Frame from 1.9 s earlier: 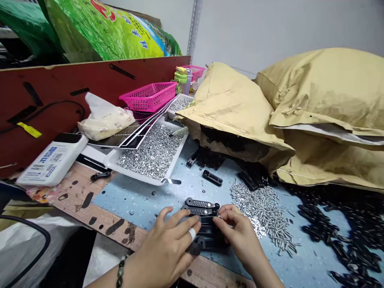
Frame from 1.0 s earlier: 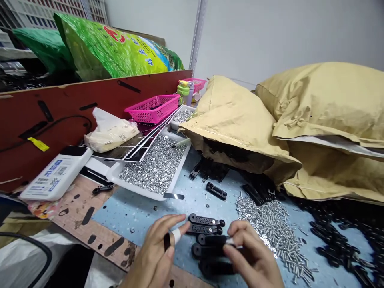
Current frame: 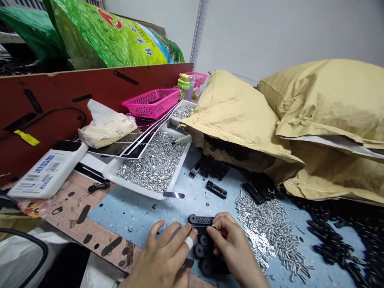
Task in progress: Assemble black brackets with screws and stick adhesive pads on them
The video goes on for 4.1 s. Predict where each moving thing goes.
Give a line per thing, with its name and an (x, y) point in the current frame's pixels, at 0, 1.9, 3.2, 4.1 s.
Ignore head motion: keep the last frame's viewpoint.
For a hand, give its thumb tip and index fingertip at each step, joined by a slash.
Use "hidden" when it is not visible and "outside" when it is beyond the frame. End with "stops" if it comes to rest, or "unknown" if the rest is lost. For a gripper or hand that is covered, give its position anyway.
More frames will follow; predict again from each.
left hand: (177, 256)/(198, 235) (185, 247)/(198, 224) (207, 260)/(217, 217) unknown
right hand: (209, 223)/(214, 235) (214, 210)/(215, 226) (216, 246)/(221, 222) (216, 229)/(210, 211)

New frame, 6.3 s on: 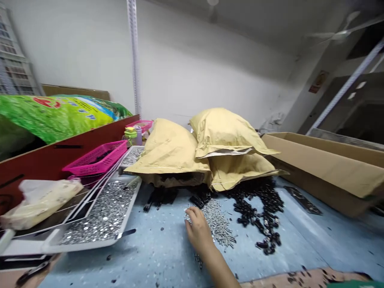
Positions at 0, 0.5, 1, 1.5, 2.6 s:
black plastic bracket: hidden hidden outside outside (187, 264)
right hand: (191, 220)/(186, 213) (246, 224)/(240, 218) (207, 265)/(205, 257) outside (197, 270)/(193, 270)

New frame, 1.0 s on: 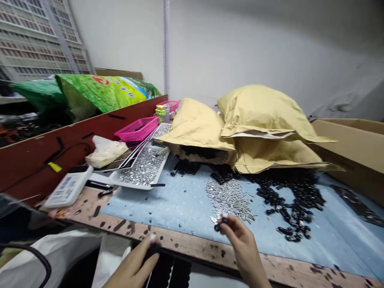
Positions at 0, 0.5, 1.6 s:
black plastic bracket: (153, 250) (188, 240) (202, 218)
left hand: (152, 260)/(154, 239) (190, 244)/(189, 250) (200, 217)/(206, 218)
right hand: (220, 222)/(218, 217) (197, 240)/(199, 241) (210, 226)/(206, 225)

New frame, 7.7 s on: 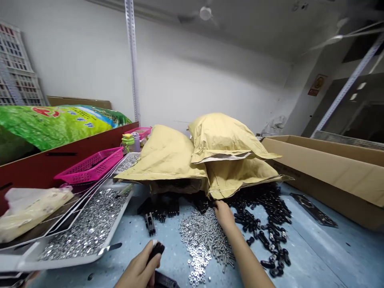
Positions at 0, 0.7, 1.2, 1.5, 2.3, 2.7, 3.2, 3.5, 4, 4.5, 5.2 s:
black plastic bracket: hidden (173, 259) (169, 232) (172, 237) (167, 269) (158, 270) stops
black plastic bracket: hidden hidden hidden hidden hidden (172, 221) (166, 229) (176, 226) (180, 237) (168, 230) (171, 256)
right hand: (214, 202)/(214, 201) (187, 259)/(181, 259) (190, 270)/(190, 273) (185, 264)/(184, 259) (166, 244)/(166, 238) (174, 229)/(171, 227) (232, 212)/(233, 211) (227, 213)/(223, 210) (187, 225)/(184, 221) (187, 264)/(190, 266) (187, 258)/(182, 259)

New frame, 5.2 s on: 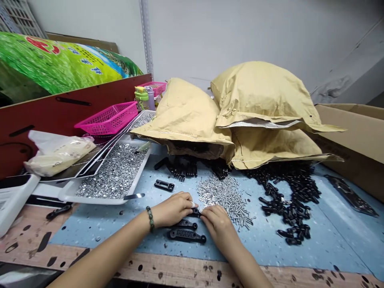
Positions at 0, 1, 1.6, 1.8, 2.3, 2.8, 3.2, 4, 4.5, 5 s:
black plastic bracket: (191, 212) (183, 217) (184, 220) stops
black plastic bracket: (164, 186) (164, 186) (177, 181) (184, 194) (203, 190) (202, 201) (180, 187) (176, 184) (181, 189) (187, 202)
left hand: (194, 208)/(199, 210) (188, 217)/(192, 218) (183, 183)/(183, 185) (188, 195)/(186, 194) (205, 195)/(205, 196) (200, 200)/(197, 203) (185, 187)/(182, 191) (180, 185)/(181, 186) (184, 190)/(190, 188) (193, 198)/(198, 200)
right hand: (203, 213)/(199, 213) (185, 191)/(182, 187) (251, 171)/(250, 170) (249, 167)/(252, 164) (223, 182)/(218, 184) (209, 186)/(205, 188) (198, 200)/(196, 200) (201, 196)/(198, 199) (198, 200)/(198, 201) (202, 203)/(197, 201)

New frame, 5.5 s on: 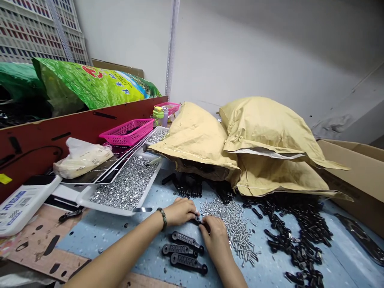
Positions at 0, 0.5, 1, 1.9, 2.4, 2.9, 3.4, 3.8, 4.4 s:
black plastic bracket: (193, 220) (190, 237) stops
black plastic bracket: hidden hidden (201, 199) (201, 230) (200, 223) (188, 202) (197, 217) (197, 222) (196, 230)
left hand: (195, 216)/(200, 219) (188, 226)/(193, 222) (207, 201)/(207, 199) (204, 239)/(205, 237) (205, 226)/(198, 231) (190, 203)/(191, 205) (198, 220)/(203, 218) (198, 217)/(203, 221) (193, 226)/(200, 223)
right hand: (203, 225)/(201, 226) (200, 194)/(199, 187) (258, 209)/(255, 209) (209, 207)/(207, 201) (211, 227)/(204, 220) (206, 219)/(203, 222) (208, 225)/(202, 221) (206, 229)/(201, 224) (199, 270)/(209, 231)

